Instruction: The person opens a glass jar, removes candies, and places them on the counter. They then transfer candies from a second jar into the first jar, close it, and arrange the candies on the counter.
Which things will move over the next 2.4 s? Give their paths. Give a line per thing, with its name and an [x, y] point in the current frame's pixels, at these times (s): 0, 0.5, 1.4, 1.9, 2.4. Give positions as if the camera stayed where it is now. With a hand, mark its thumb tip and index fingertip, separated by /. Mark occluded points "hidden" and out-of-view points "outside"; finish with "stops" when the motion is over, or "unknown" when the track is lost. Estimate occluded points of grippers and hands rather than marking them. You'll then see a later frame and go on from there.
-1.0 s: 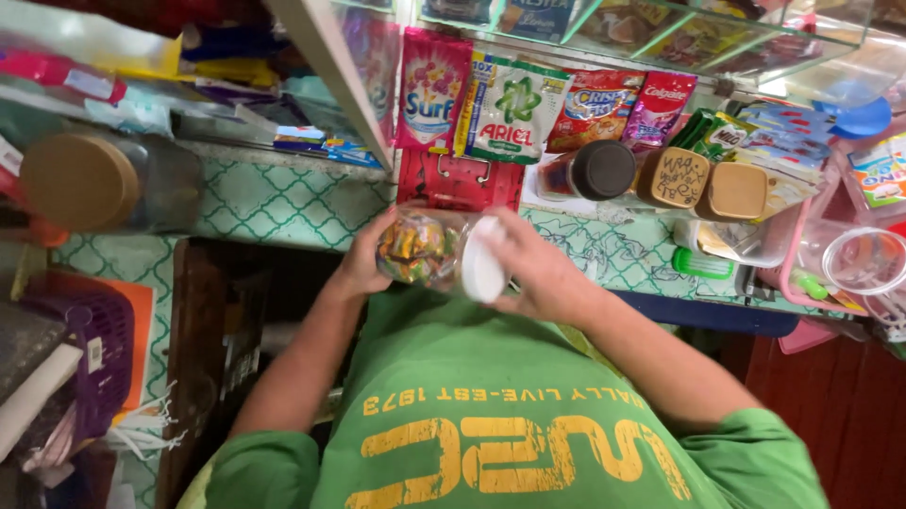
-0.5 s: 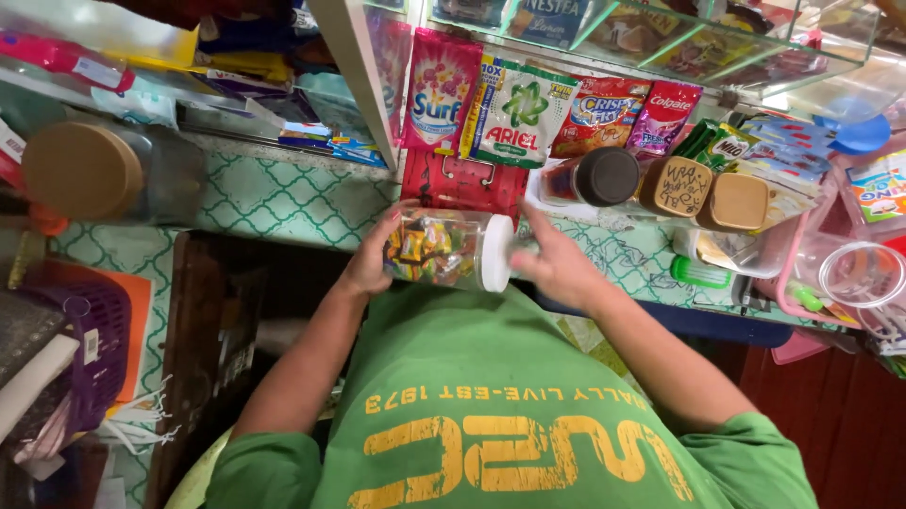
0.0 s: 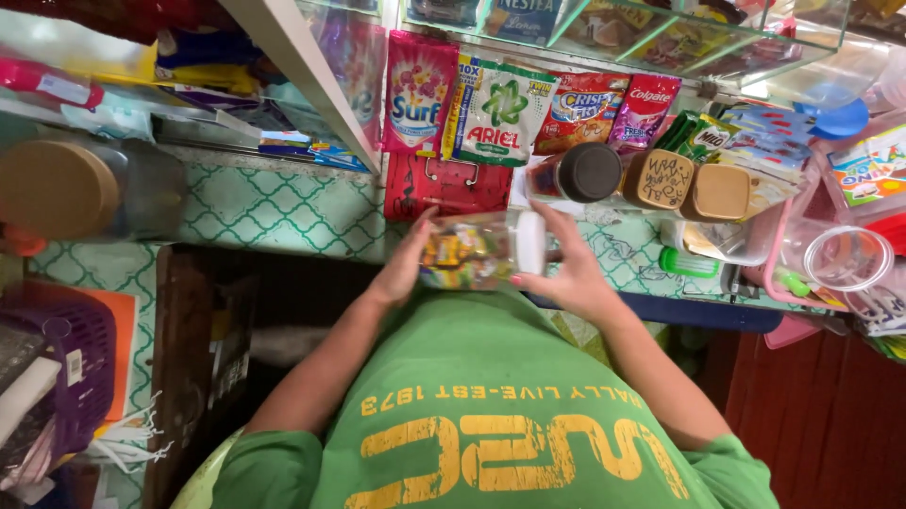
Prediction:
clear candy jar with white lid: [481, 250] [612, 243] [635, 236] stops
left hand: [434, 223]/[445, 206] [426, 213]/[429, 198] [429, 225]/[416, 202] [430, 222]/[417, 198] [423, 233]/[410, 209]
right hand: [508, 284]/[535, 201] [607, 275]/[646, 215] [559, 199]/[561, 141] [542, 217]/[540, 208] [515, 195]/[514, 177]

